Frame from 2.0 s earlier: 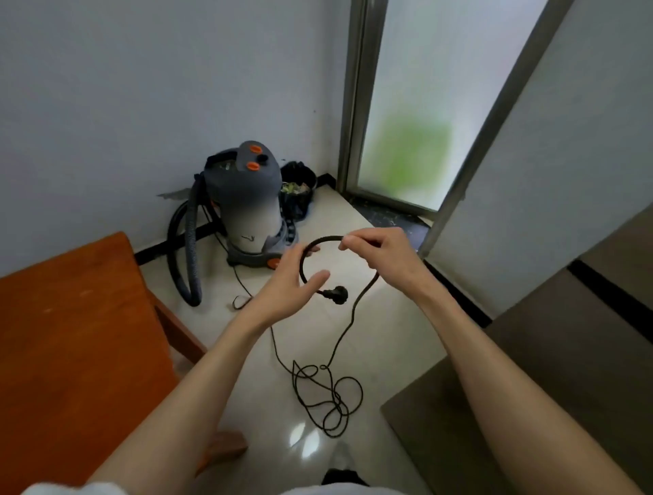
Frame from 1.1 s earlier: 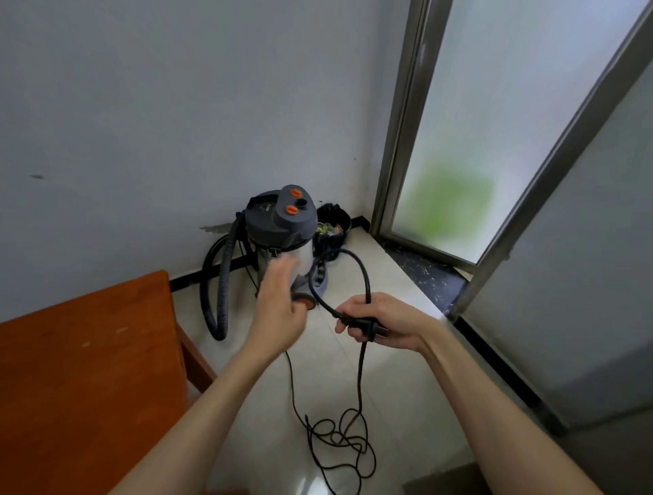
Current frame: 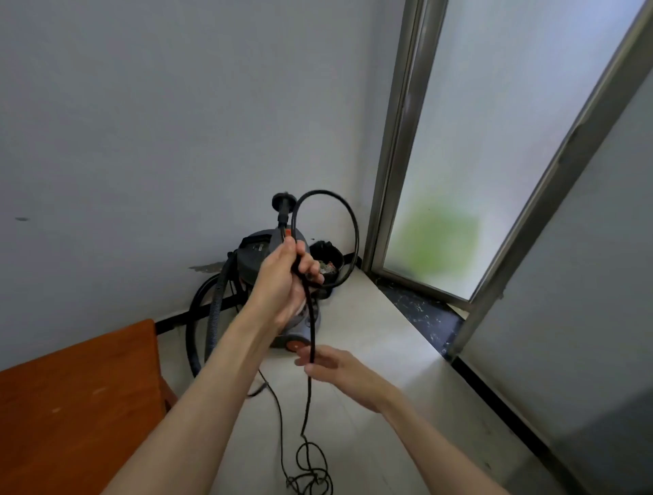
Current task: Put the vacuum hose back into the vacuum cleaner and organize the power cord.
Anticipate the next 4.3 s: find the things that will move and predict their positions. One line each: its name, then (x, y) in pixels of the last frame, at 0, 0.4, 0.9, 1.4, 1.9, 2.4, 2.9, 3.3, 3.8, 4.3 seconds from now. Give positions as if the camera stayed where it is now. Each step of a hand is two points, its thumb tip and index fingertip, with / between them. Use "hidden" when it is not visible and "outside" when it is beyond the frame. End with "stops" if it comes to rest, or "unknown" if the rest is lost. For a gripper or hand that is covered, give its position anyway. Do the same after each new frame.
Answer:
black power cord with plug: (311, 316) (322, 375) (297, 308) (299, 325) (297, 336) (307, 321) (317, 371) (284, 372) (270, 371) (265, 373)
left hand: (289, 237)/(304, 252) (273, 274)/(289, 284) (247, 211)/(263, 224) (220, 241)/(248, 252) (215, 244)/(234, 267) (243, 219)/(246, 248) (296, 317)/(313, 334) (294, 300)/(300, 317) (267, 277)/(270, 300) (261, 282)/(270, 302)
right hand: (306, 366)/(297, 359) (315, 321)/(302, 336) (300, 343)/(303, 356) (347, 335)/(342, 345) (330, 361)/(331, 374) (361, 365)/(361, 369) (319, 287)/(317, 299) (319, 292)/(318, 297) (307, 286)/(298, 301) (303, 282)/(292, 279)

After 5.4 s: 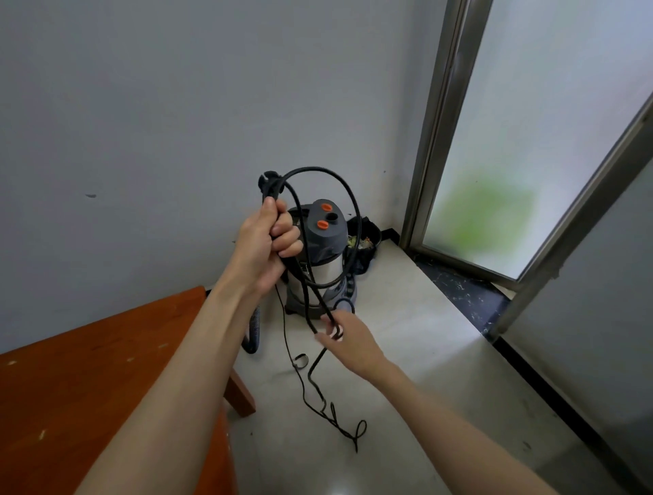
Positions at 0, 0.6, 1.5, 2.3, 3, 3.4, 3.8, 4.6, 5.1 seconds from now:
black power cord with plug: (308, 284) (273, 289) (289, 340) (269, 339) (298, 365) (282, 325) (252, 272) (335, 277) (306, 256)
left hand: (272, 198)/(287, 210) (214, 202)/(236, 212) (216, 285)/(228, 299) (199, 266)/(217, 273) (266, 292)/(288, 294) (252, 240)/(263, 245) (210, 192)/(227, 206) (323, 244)/(333, 251) (292, 212)/(294, 220)
right hand: (315, 332)/(323, 327) (317, 344)/(320, 353) (417, 307)/(413, 302) (320, 314)/(317, 329) (291, 312)/(298, 341) (301, 349)/(323, 361) (366, 341)/(367, 353) (343, 224)/(343, 224) (326, 212)/(334, 206)

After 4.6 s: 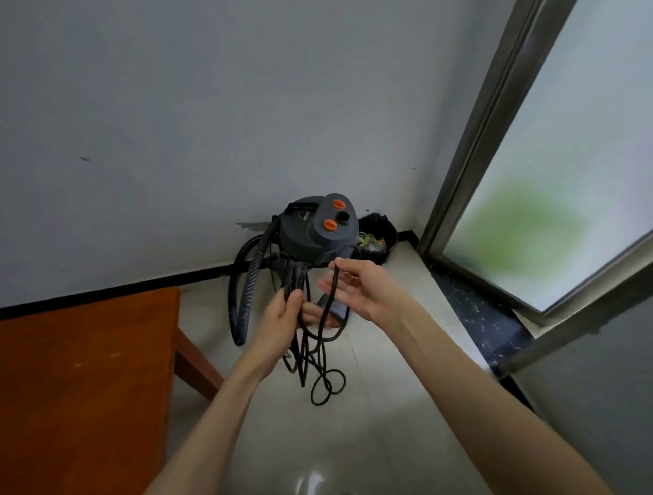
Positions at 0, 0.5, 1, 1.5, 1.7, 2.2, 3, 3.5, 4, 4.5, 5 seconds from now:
black power cord with plug: (306, 337) (283, 289) (258, 241) (281, 226) (285, 227) (275, 184) (244, 203) (271, 185) (270, 172) (264, 213) (294, 230)
left hand: (299, 289)/(311, 300) (272, 232)/(272, 245) (252, 171)/(265, 181) (283, 169)/(294, 185) (291, 165)/(292, 180) (264, 103)/(272, 114) (207, 142)/(215, 151) (259, 128)/(266, 142) (260, 76)/(270, 93) (263, 167)/(266, 183) (289, 191)/(300, 203)
right hand: (331, 265)/(329, 266) (320, 232)/(334, 224) (309, 212)/(311, 226) (309, 168)/(309, 180) (335, 168)/(329, 173) (276, 225)/(282, 235) (399, 222)/(401, 226) (372, 245)/(376, 268) (310, 257)/(316, 270) (350, 216)/(351, 216) (326, 197)/(324, 193)

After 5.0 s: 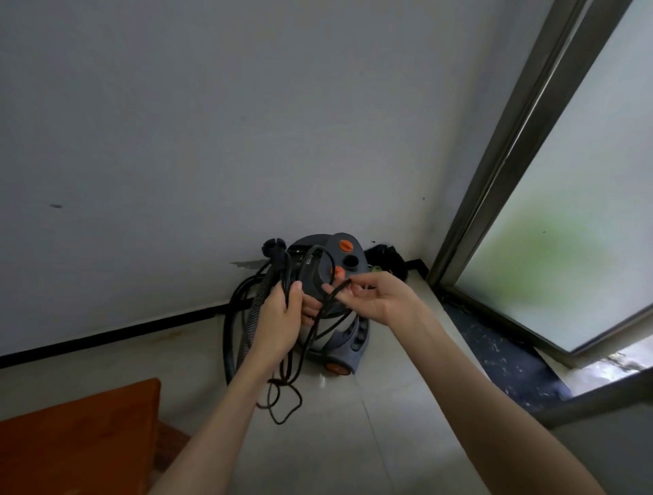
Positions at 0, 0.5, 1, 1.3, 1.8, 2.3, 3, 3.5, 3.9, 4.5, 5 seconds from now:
black power cord with plug: (304, 332) (301, 333) (283, 294) (241, 289) (228, 286) (277, 326) (275, 339) (259, 320) (233, 303) (240, 312) (244, 280)
left hand: (297, 281)/(311, 295) (295, 268)/(300, 289) (269, 211)/(278, 235) (202, 207)/(217, 229) (178, 192)/(190, 219) (270, 292)/(269, 309) (255, 290)/(267, 298) (241, 250)/(254, 257) (210, 225)/(212, 238) (241, 284)/(250, 293) (243, 261)/(247, 277)
right hand: (344, 283)/(340, 273) (363, 263)/(353, 275) (310, 342)/(322, 345) (357, 356)/(358, 347) (429, 382)/(432, 384) (360, 277)/(356, 271) (291, 333)/(283, 324) (352, 376)/(354, 385) (363, 349)/(359, 355) (291, 301)/(293, 299) (267, 260)/(266, 266)

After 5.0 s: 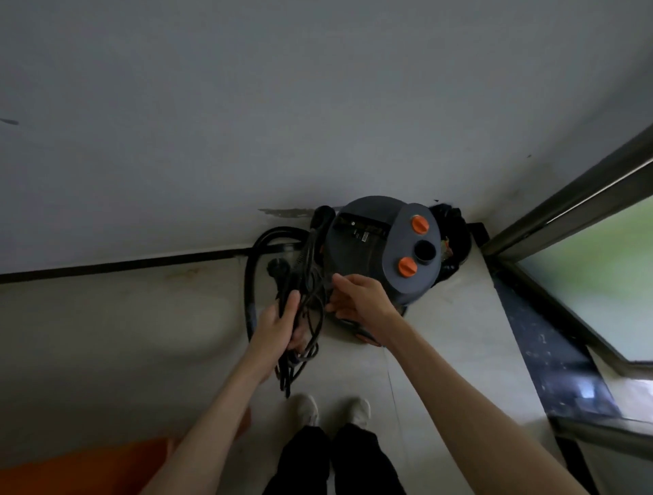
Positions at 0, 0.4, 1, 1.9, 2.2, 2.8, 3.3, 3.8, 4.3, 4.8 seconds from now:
black power cord with plug: (299, 316) (267, 325) (257, 356) (264, 366) (275, 346) (306, 341) (313, 326) (323, 318) (314, 317) (319, 344)
left hand: (300, 290)/(304, 315) (259, 295)/(264, 317) (246, 338)/(254, 355) (264, 342)/(259, 361) (272, 320)/(273, 333) (299, 302)/(307, 305) (313, 297)/(317, 296) (321, 290)/(315, 291) (319, 294)/(309, 287) (324, 307)/(320, 334)
right hand: (333, 280)/(330, 290) (321, 290)/(320, 293) (311, 269)/(298, 274) (324, 361)/(319, 360) (333, 350)/(327, 349) (362, 302)/(362, 299) (358, 305)/(356, 300) (356, 311)/(362, 303) (344, 315)/(350, 306) (337, 310)/(339, 303)

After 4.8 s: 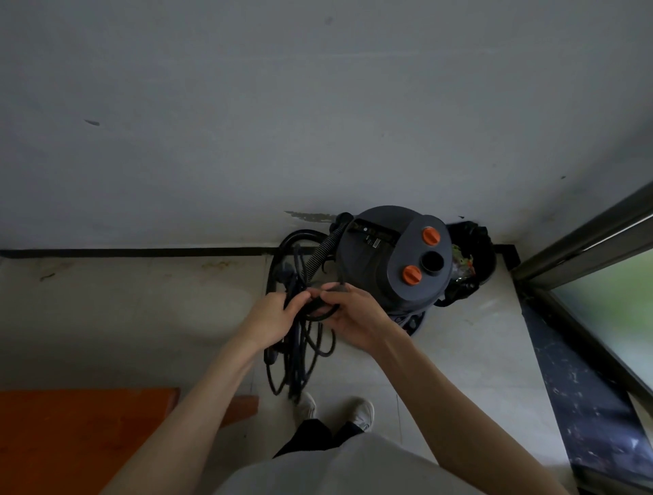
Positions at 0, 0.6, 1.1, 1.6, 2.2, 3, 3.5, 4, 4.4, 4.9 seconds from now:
black power cord with plug: (299, 322) (306, 317) (312, 312) (310, 324) (314, 319) (314, 326) (317, 327) (318, 330) (320, 337) (323, 327)
left hand: (308, 291)/(303, 315) (312, 301)/(302, 317) (302, 318)/(315, 313) (300, 302)/(312, 303) (300, 293)/(310, 292) (307, 286)/(306, 295) (314, 295)/(306, 300) (314, 313)/(316, 310) (326, 320)/(326, 317) (328, 306)/(327, 316)
right hand: (319, 295)/(320, 288) (320, 297)/(316, 287) (325, 298)/(317, 289) (321, 298)/(310, 296) (332, 292)/(319, 292) (325, 306)/(311, 302) (328, 290)/(312, 302) (330, 291)/(318, 298) (328, 298)/(311, 311) (333, 297)/(323, 307)

